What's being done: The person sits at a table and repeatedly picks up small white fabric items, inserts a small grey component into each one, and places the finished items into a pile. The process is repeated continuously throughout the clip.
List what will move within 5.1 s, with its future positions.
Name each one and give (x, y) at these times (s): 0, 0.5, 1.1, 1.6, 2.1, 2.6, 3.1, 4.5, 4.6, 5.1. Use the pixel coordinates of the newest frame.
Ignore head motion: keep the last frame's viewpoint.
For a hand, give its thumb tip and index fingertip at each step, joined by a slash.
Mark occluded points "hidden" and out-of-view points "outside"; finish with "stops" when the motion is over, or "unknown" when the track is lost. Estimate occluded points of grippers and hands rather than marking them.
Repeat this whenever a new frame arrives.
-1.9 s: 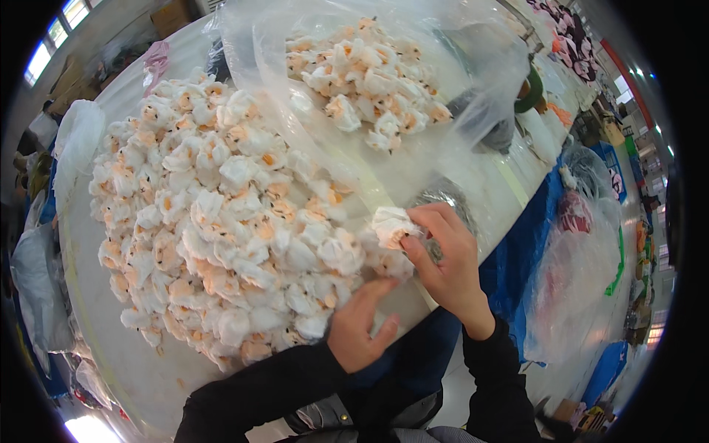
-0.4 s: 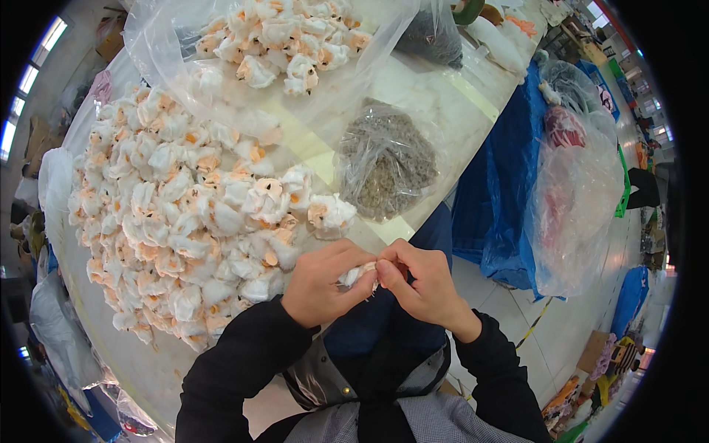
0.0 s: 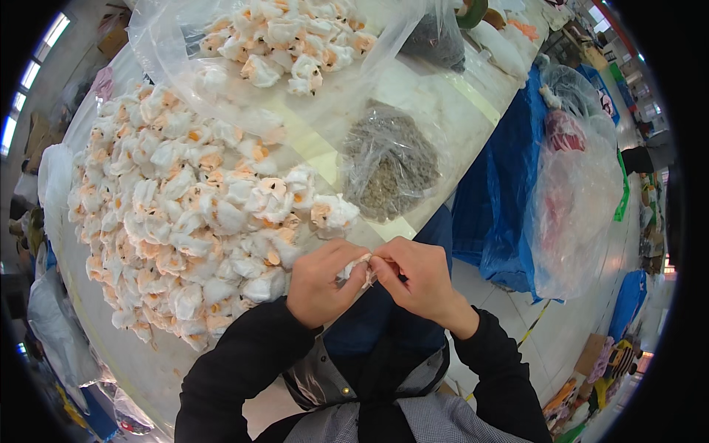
small white and peach plush piece: (357, 269) (349, 255) (348, 255) (347, 255) (348, 257) (350, 260) (348, 244) (353, 272) (349, 267) (343, 256)
left hand: (361, 265)/(365, 253) (353, 253)/(355, 239) (352, 250)/(354, 240) (355, 252)/(357, 238) (354, 253)/(356, 241) (353, 255)/(356, 243) (348, 256)/(348, 236) (368, 272)/(364, 266) (363, 266)/(359, 263) (351, 253)/(349, 251)
right hand: (372, 263)/(377, 260) (389, 182)/(390, 177) (386, 183)/(386, 179) (369, 245)/(364, 237) (367, 251)/(371, 246) (363, 253)/(367, 248) (372, 255)/(375, 249) (371, 265)/(376, 264) (369, 261)/(373, 259) (375, 178)/(378, 173)

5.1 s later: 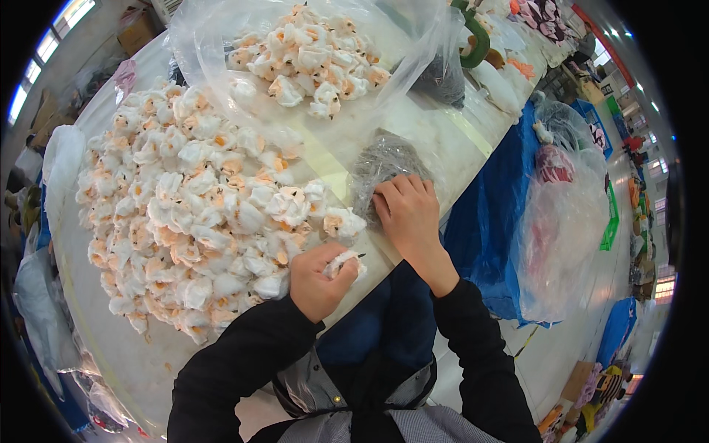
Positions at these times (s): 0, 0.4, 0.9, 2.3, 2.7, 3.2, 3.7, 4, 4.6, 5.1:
small white and peach plush piece: (343, 224) (343, 224) (343, 224) (343, 224) (342, 232) (364, 257) (361, 257) (367, 254) (357, 279) (345, 263)
small grey washer: hidden (369, 236) (361, 260) hidden hidden hidden hidden hidden hidden hidden
left hand: (353, 263)/(350, 261) (351, 264)/(351, 263) (353, 265)/(351, 265) (348, 250)/(344, 228) (339, 256)/(331, 227) (362, 267)/(356, 229) (356, 264)/(359, 238) (358, 266)/(369, 251) (362, 279)/(371, 265) (350, 259)/(352, 254)
right hand: (376, 199)/(379, 194) (375, 241)/(372, 237) (368, 262)/(369, 256) (349, 103)/(355, 99) (355, 238)/(364, 227) (379, 249)/(372, 238) (370, 249)/(366, 239) (380, 265)/(386, 255) (370, 268)/(374, 269) (385, 196)/(389, 191)

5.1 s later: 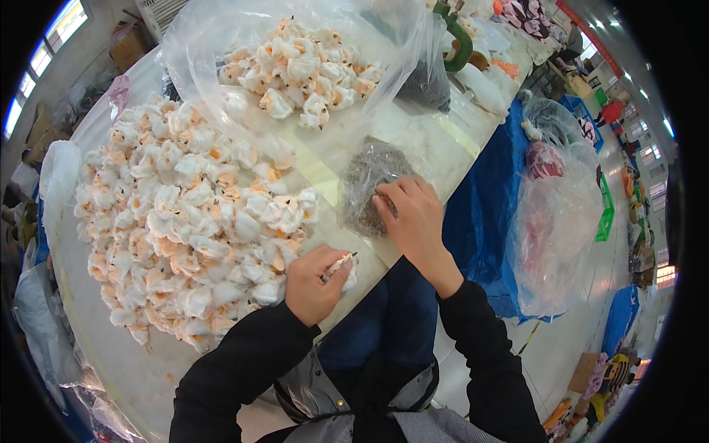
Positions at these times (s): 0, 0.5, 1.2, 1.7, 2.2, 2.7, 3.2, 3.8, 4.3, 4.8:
small grey washer: hidden hidden (386, 212) (361, 247) (364, 248) (358, 254) (357, 258) hidden hidden hidden
left hand: (347, 263)/(349, 258) (346, 262)/(351, 259) (348, 262)/(349, 257) (348, 263)/(351, 256) (351, 264)/(352, 256) (352, 265)/(353, 255) (351, 266)/(353, 256) (351, 277)/(356, 265) (349, 276)/(354, 265) (352, 270)/(354, 261)
right hand: (379, 201)/(383, 196) (378, 198)/(379, 188) (387, 212)/(390, 212) (368, 247)/(362, 247) (366, 251)/(369, 246) (365, 258)/(367, 252) (364, 265)/(366, 255) (362, 266)/(367, 262) (359, 264)/(363, 260) (361, 261)/(364, 255)

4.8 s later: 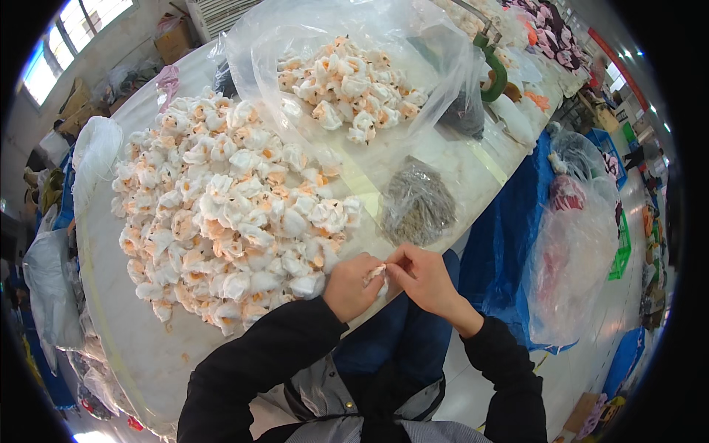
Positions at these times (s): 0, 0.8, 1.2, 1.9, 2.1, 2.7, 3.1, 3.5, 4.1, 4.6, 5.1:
left hand: (380, 277)/(383, 268) (378, 278)/(381, 263) (380, 269)/(380, 249) (376, 268)/(380, 254) (378, 274)/(382, 256) (379, 273)/(385, 253) (391, 282)/(396, 260) (391, 289)/(387, 282) (379, 284)/(377, 279) stops
right hand: (390, 268)/(392, 264) (386, 275)/(386, 273) (394, 278)/(395, 272) (391, 275)/(392, 267) (391, 274)/(392, 265) (388, 276)/(389, 268) (393, 276)/(394, 271) (394, 281)/(390, 281) (395, 277)/(392, 264) (394, 286)/(389, 265) (397, 286)/(392, 272)

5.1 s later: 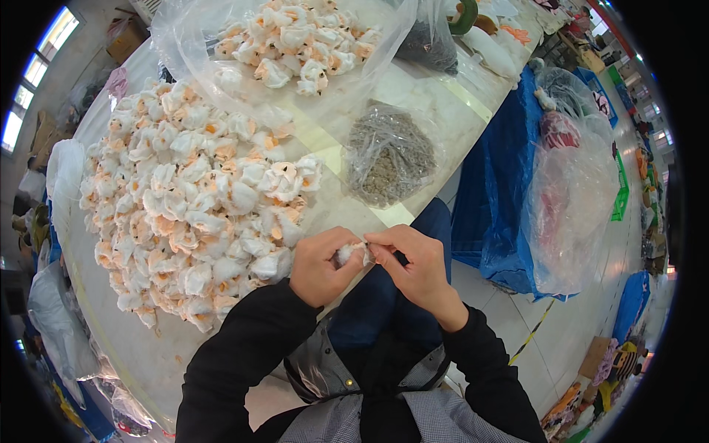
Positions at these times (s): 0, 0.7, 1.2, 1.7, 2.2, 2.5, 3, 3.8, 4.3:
small white and peach plush piece: (352, 254) (354, 258) (358, 253) hidden hidden hidden (358, 30) stops
small white and peach plush piece: hidden hidden hidden hidden (169, 193) (213, 197) (316, 187) (354, 224) (348, 233)
small white and peach plush piece: hidden hidden hidden hidden hidden (209, 212) (273, 158) (288, 143) (288, 143)
left hand: (359, 251)/(358, 248) (362, 255)/(361, 249) (364, 253)/(362, 244) (349, 238)/(335, 202) (367, 243)/(367, 235) (366, 241)/(365, 231) (352, 239)/(352, 226) (343, 235)/(340, 207) (348, 251)/(349, 224)
right hand: (377, 250)/(368, 235) (370, 253)/(373, 249) (371, 248)/(373, 244) (332, 42)/(336, 24) (184, 203)/(165, 159) (229, 211)/(203, 193) (321, 196)/(290, 157) (366, 232)/(364, 210) (364, 240)/(368, 234)

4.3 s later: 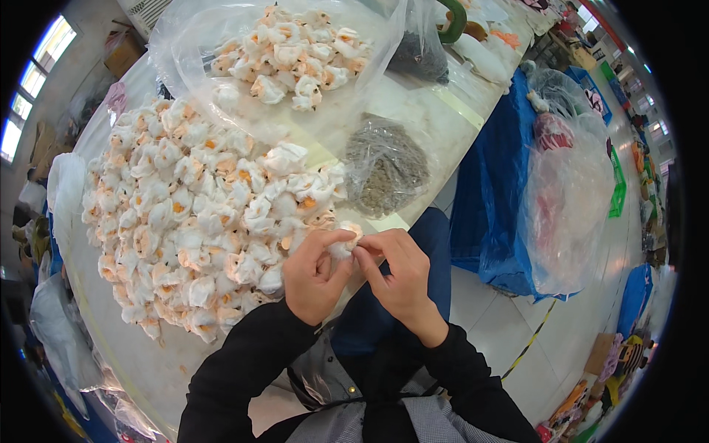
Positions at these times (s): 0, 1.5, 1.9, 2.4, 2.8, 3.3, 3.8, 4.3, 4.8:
small white and peach plush piece: (345, 244) (342, 253) (343, 251) (342, 250) (342, 252) (344, 254) (348, 258) (352, 262) (342, 264)
small grey washer: hidden hidden hidden hidden (364, 201) (357, 246) (361, 251) (362, 253) hidden
left hand: (346, 261)/(346, 236) (348, 256)/(348, 244) (351, 255)/(349, 243) (351, 255)/(348, 242) (350, 257)/(349, 243) (351, 259)/(350, 246) (355, 264)/(352, 249) (358, 267)/(355, 252) (348, 266)/(346, 259)
right hand: (360, 250)/(364, 244) (383, 185)/(385, 179) (375, 199)/(376, 186) (371, 195)/(372, 188) (374, 200)/(373, 196) (361, 247)/(356, 239) (371, 257)/(371, 249) (371, 259)/(370, 254) (357, 262)/(360, 257)

